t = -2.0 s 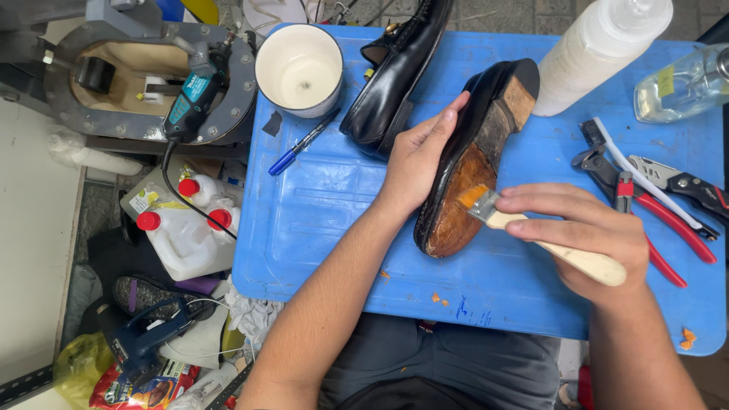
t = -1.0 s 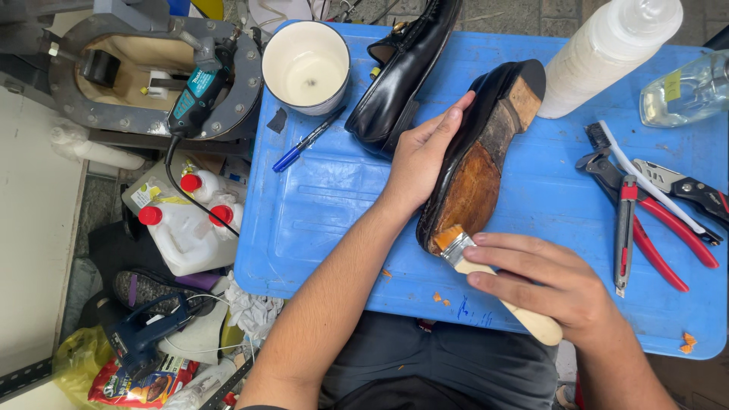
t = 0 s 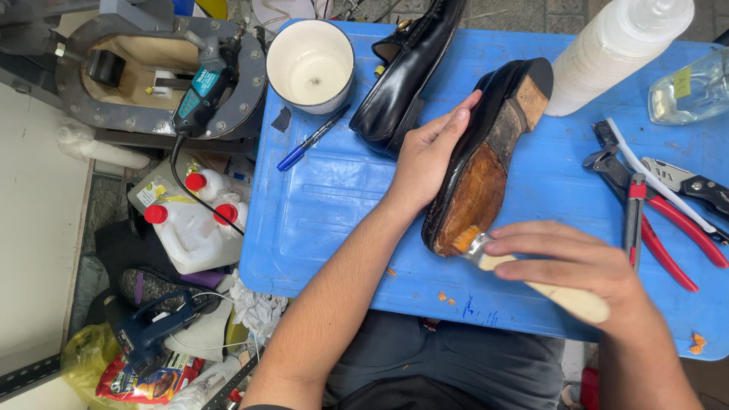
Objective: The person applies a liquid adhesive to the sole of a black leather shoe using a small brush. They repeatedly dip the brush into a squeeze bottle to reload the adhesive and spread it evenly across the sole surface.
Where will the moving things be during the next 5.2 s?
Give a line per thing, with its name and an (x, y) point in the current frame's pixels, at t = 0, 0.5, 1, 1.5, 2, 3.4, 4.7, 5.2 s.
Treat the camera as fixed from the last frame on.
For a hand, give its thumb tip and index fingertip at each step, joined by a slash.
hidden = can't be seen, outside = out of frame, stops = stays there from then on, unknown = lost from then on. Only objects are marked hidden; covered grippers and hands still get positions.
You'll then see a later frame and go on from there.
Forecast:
black leather shoe with worn brown sole: (486, 155) (485, 156) (487, 156) (504, 144) (480, 132) (448, 121) stops
small wooden-handled brush: (529, 276) (546, 240) (564, 227) (590, 188) (547, 178) (602, 175) (593, 190) (598, 202)
white plastic squeeze bottle: (612, 52) (612, 52) (612, 52) (612, 52) (612, 52) (587, 115) (577, 130) (576, 143)
left hand: (463, 113)/(476, 97) (463, 113)/(478, 97) (464, 115)/(478, 99) (464, 130)/(475, 93) (460, 223)/(455, 135) (454, 200)/(403, 107) stops
right hand: (516, 286)/(503, 265) (534, 250)/(516, 234) (545, 236)/(536, 226) (588, 183)/(565, 193) (547, 166)/(514, 162) (597, 155)/(568, 122) (558, 166)/(576, 126) (561, 188)/(586, 135)

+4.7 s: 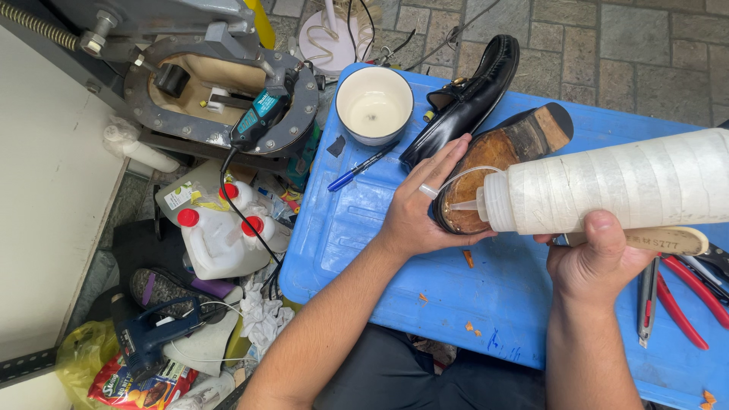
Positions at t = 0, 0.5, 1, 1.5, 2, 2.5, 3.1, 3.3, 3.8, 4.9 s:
black leather shoe with worn brown sole: (497, 159) (497, 162) (500, 165) stops
small wooden-handled brush: (627, 238) (630, 249) (602, 238) (581, 214) (624, 268) (530, 271) (516, 260) (525, 257) (518, 267) (522, 270)
white plastic squeeze bottle: (615, 184) (612, 195) (618, 189) (612, 171) stops
left hand: (492, 235)/(462, 141) (489, 235)/(462, 143) (496, 235)/(464, 141) (496, 239)/(477, 147) stops
right hand: (599, 213)/(610, 181) (599, 232)/(618, 190) (670, 201)/(620, 175) (632, 186)/(538, 178) (650, 273)/(601, 247) (506, 274)/(503, 245) (497, 266)/(493, 242) (500, 265)/(496, 238) (504, 280)/(494, 249) (511, 287)/(497, 255)

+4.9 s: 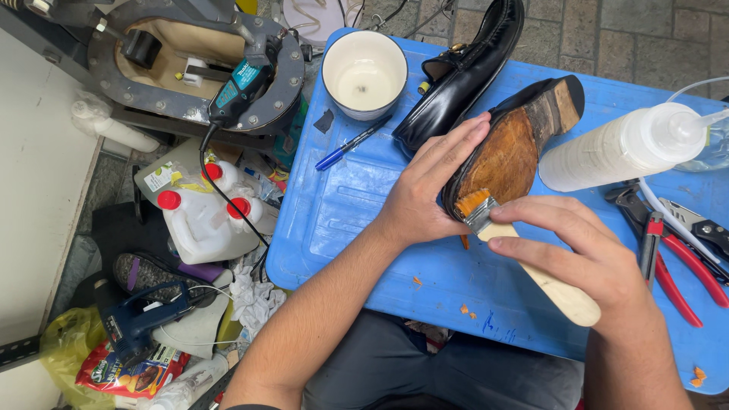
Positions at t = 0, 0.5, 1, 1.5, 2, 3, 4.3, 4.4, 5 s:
small wooden-handled brush: (526, 257) (525, 260) (543, 265) (546, 267) (551, 261) (553, 223) (539, 248) (554, 251) (535, 261)
right hand: (513, 275)/(499, 242) (516, 277)/(500, 247) (527, 281)/(510, 251) (528, 280)/(514, 252) (536, 280)/(522, 248) (523, 217)/(536, 198) (513, 241)/(531, 225) (523, 240)/(540, 229) (508, 247)/(528, 236)

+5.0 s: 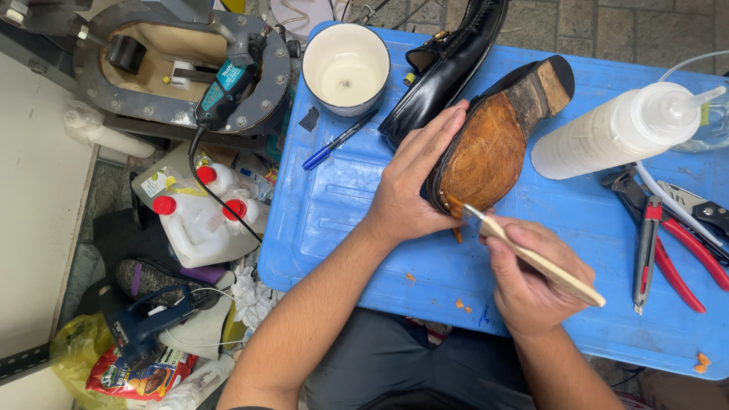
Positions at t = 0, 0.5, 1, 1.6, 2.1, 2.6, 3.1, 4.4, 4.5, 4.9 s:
small wooden-handled brush: (524, 252) (524, 257) (549, 241) (563, 221) (545, 198) (589, 189) (554, 205) (524, 217) (505, 237) (506, 238)
right hand: (496, 238)/(516, 226) (494, 240)/(513, 229) (516, 229)/(534, 219) (534, 215)/(546, 202) (517, 194)/(534, 176) (555, 189)/(578, 176) (526, 190)/(547, 178) (505, 218)/(479, 179) (489, 232)/(467, 196) (493, 235)/(470, 205)

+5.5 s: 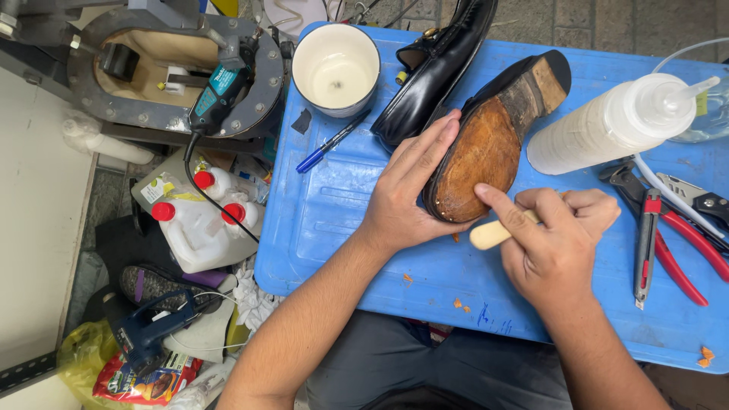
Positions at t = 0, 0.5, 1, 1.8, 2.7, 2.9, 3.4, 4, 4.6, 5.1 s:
black leather shoe with worn brown sole: (493, 134) (488, 139) (493, 148) (492, 155) (490, 156) (480, 163) (417, 216) (464, 194) (507, 140) (505, 140)
small wooden-handled brush: (516, 224) (565, 222) (535, 216) (529, 227) (523, 228) (513, 231) (553, 219) (575, 251) (560, 264) (580, 238)
left hand: (480, 216)/(453, 120) (485, 220)/(428, 126) (476, 238)/(441, 176) (479, 229)/(437, 197) (468, 232)/(430, 177) (471, 207)/(430, 145) (376, 238)/(380, 185) (374, 231)/(398, 151) (527, 168)/(486, 108) (509, 160)/(475, 114)
right hand: (499, 219)/(475, 190) (561, 215)/(551, 222) (510, 214)/(530, 216) (497, 222)/(519, 226) (490, 228)/(512, 229) (481, 239)/(503, 236) (510, 229)/(537, 214) (519, 261)/(564, 249) (542, 261)/(545, 255) (602, 228)/(606, 213)

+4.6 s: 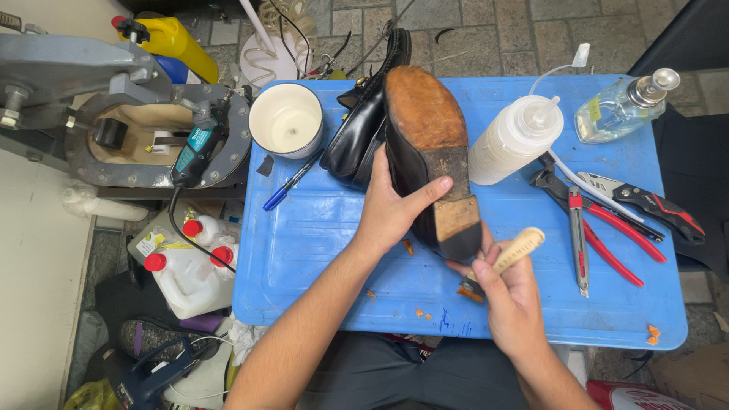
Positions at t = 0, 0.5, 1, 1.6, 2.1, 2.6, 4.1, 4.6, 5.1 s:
black leather shoe with worn brown sole: (431, 159) (434, 159) (430, 167) (438, 162) (454, 150) stops
small wooden-handled brush: (499, 264) (519, 238) (494, 213) (536, 222) (583, 217) (579, 216) (582, 223) (572, 221) (561, 221)
white plastic squeeze bottle: (514, 140) (514, 140) (514, 140) (545, 170) (600, 171) (599, 167) (594, 174) (586, 171) (567, 176)
left hand: (448, 182)/(410, 134) (435, 176)/(409, 140) (431, 183)/(402, 148) (432, 183)/(396, 131) (442, 155)/(434, 152) (438, 153)/(426, 152) (437, 155)/(446, 148) stops
right hand: (482, 264)/(486, 258) (536, 226)/(536, 212) (562, 168)/(479, 149) (589, 172)/(548, 158) (585, 180)/(576, 171) (578, 174)/(576, 166) (577, 180)/(572, 177) (567, 177)/(565, 171) (612, 163)/(562, 160)

